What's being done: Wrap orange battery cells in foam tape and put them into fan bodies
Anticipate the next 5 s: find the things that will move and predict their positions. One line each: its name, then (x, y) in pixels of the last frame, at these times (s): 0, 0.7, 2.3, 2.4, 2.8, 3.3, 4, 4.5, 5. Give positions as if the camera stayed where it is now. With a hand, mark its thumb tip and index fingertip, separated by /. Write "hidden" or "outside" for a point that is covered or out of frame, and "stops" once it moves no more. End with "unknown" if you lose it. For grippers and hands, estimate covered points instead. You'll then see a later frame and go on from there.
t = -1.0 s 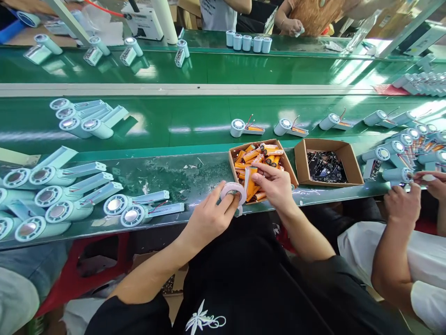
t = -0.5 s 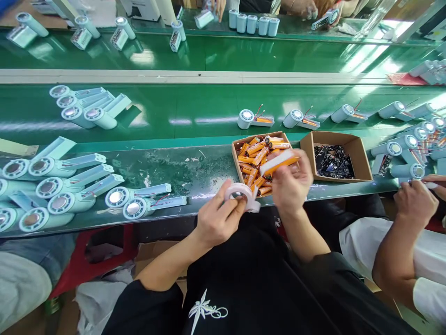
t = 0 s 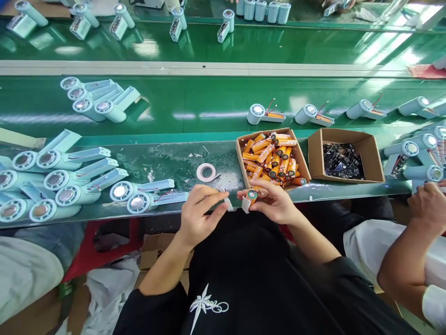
white foam tape roll: (206, 172) (206, 172) (206, 172) (206, 172) (206, 172) (204, 173) (207, 187) (228, 191) (248, 205)
orange battery cell: (251, 196) (241, 216) (236, 108) (233, 103) (228, 120) (236, 118) (257, 114) stops
light blue fan body: (152, 201) (152, 201) (218, 122) (221, 121) (221, 121) (219, 118) (243, 113) stops
orange battery cell: hidden hidden hidden hidden hidden hidden hidden (283, 159) (259, 189)
left hand: (224, 201)/(228, 194) (236, 221)/(231, 223) (216, 121)/(217, 121) (220, 121)/(218, 119) (221, 113)/(223, 117) (209, 184)/(209, 174) (197, 197)/(209, 193) (221, 202)/(231, 198) (237, 212)/(243, 211)
right hand: (250, 208)/(244, 183) (247, 225)/(234, 201) (236, 112)/(237, 90) (230, 107)/(228, 91) (228, 125)/(226, 120) (230, 123)/(228, 122) (249, 228)/(249, 223) (285, 158)/(283, 150) (250, 195)/(245, 188)

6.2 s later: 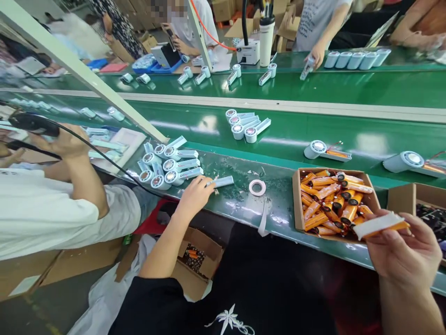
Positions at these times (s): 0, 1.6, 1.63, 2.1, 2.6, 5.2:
orange battery cell: (382, 226) hidden hidden hidden (393, 162) (393, 162)
light blue fan body: (211, 184) (304, 139) (305, 139) (317, 136) (392, 152) (392, 152)
bunch of light blue fan bodies: (247, 126) (247, 126) (247, 126) (256, 126) (254, 124) hidden
left hand: (210, 190)/(215, 187) (298, 138)/(299, 135) (294, 136)/(294, 131) (278, 137)/(270, 129) (276, 136)/(270, 132) unknown

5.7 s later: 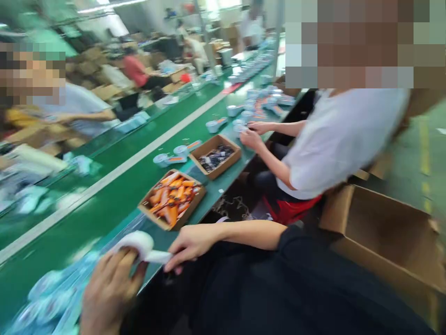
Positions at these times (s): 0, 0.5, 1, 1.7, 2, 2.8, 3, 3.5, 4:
white foam tape roll: (134, 248) (121, 244) (137, 237) (156, 239) (157, 238) (131, 262) (127, 267) stops
orange battery cell: hidden hidden (105, 205) (143, 208) (146, 213) (148, 170) (170, 186) (173, 180) (106, 181)
light blue fan body: hidden (56, 299) (56, 299) (56, 299) (56, 299) (56, 299) (66, 294) (93, 215) (135, 192)
left hand: (147, 259)/(152, 247) (124, 257)/(130, 243) (130, 250)/(142, 238) (146, 251)/(156, 245) (145, 250)/(156, 244) (123, 272)/(124, 266) (88, 285)/(85, 285) (100, 222)/(108, 215) (138, 197)/(145, 194)
right hand: (163, 286)/(175, 279) (158, 205)/(155, 207) (129, 191)/(126, 193) (151, 233)/(156, 230) (157, 227)/(161, 228) (156, 170)/(158, 158) (177, 186)/(178, 174) (174, 181)/(180, 171) (126, 182)/(124, 175)

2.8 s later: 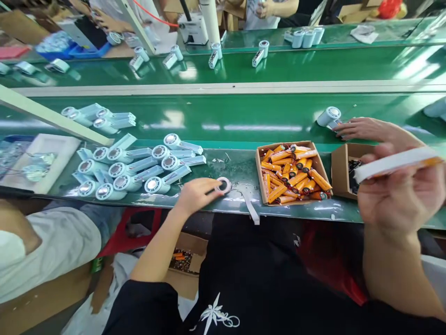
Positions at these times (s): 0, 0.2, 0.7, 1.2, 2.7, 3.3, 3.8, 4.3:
white foam tape roll: (223, 185) (219, 185) (219, 185) (219, 185) (220, 186) (230, 190) (243, 194) (252, 197)
orange battery cell: (401, 165) (351, 189) (359, 185) (286, 105) hidden (311, 123) stops
light blue fan body: (180, 162) (184, 162) (240, 126) (265, 127) (273, 126) (298, 119) stops
left hand: (218, 190)/(219, 184) (193, 168)/(191, 164) (235, 134)/(240, 132) (258, 131)/(262, 133) (228, 176)/(227, 174) (222, 197)/(233, 196) (233, 201)/(242, 199) (241, 204)/(250, 204)
right hand: (394, 169)/(408, 148) (346, 190)/(366, 179) (357, 186)/(374, 178) (282, 117)/(283, 105) (281, 132)/(279, 134) (251, 246)/(258, 248) (267, 191)/(268, 186) (291, 174)/(292, 156)

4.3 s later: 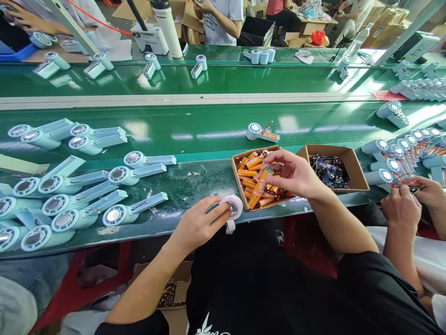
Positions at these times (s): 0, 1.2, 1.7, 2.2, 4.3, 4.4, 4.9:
white foam tape roll: (231, 207) (207, 196) (203, 195) stops
orange battery cell: (259, 188) (301, 155) (276, 137) (252, 119) hidden hidden hidden
light blue fan body: (145, 160) (145, 160) (152, 158) (221, 135) (236, 133) (237, 135) (242, 133)
pair of light blue fan bodies: (94, 139) (94, 139) (94, 139) (94, 139) (131, 135) (139, 168) (132, 176)
left hand: (222, 216)/(230, 214) (205, 199)/(202, 192) (164, 161)/(152, 160) (217, 142)/(221, 142) (150, 154)/(146, 139) (154, 180)/(153, 165) (157, 190)/(153, 178)
right hand: (263, 179)/(262, 163) (304, 157)/(319, 141) unknown

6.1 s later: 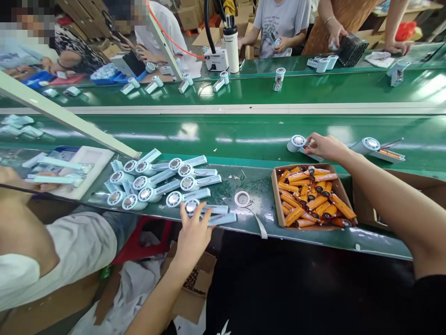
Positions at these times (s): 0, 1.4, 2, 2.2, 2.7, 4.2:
white foam tape roll: (242, 198) (256, 214) (274, 217) (277, 220) (284, 218) (259, 192)
light blue fan body: (300, 145) (350, 158) stops
orange battery cell: hidden (315, 194) (322, 204) (306, 210) (313, 205) (372, 173)
left hand: (209, 226)/(214, 213) (249, 220)/(260, 221) (266, 222)/(277, 222) (273, 225)/(280, 224) (285, 225)/(289, 222) (224, 143)/(220, 147)
right hand: (303, 150)/(306, 143) (315, 195)/(304, 185) (315, 216)/(328, 201) (304, 219)/(299, 204) (316, 208)/(316, 188) (347, 186)/(390, 167)

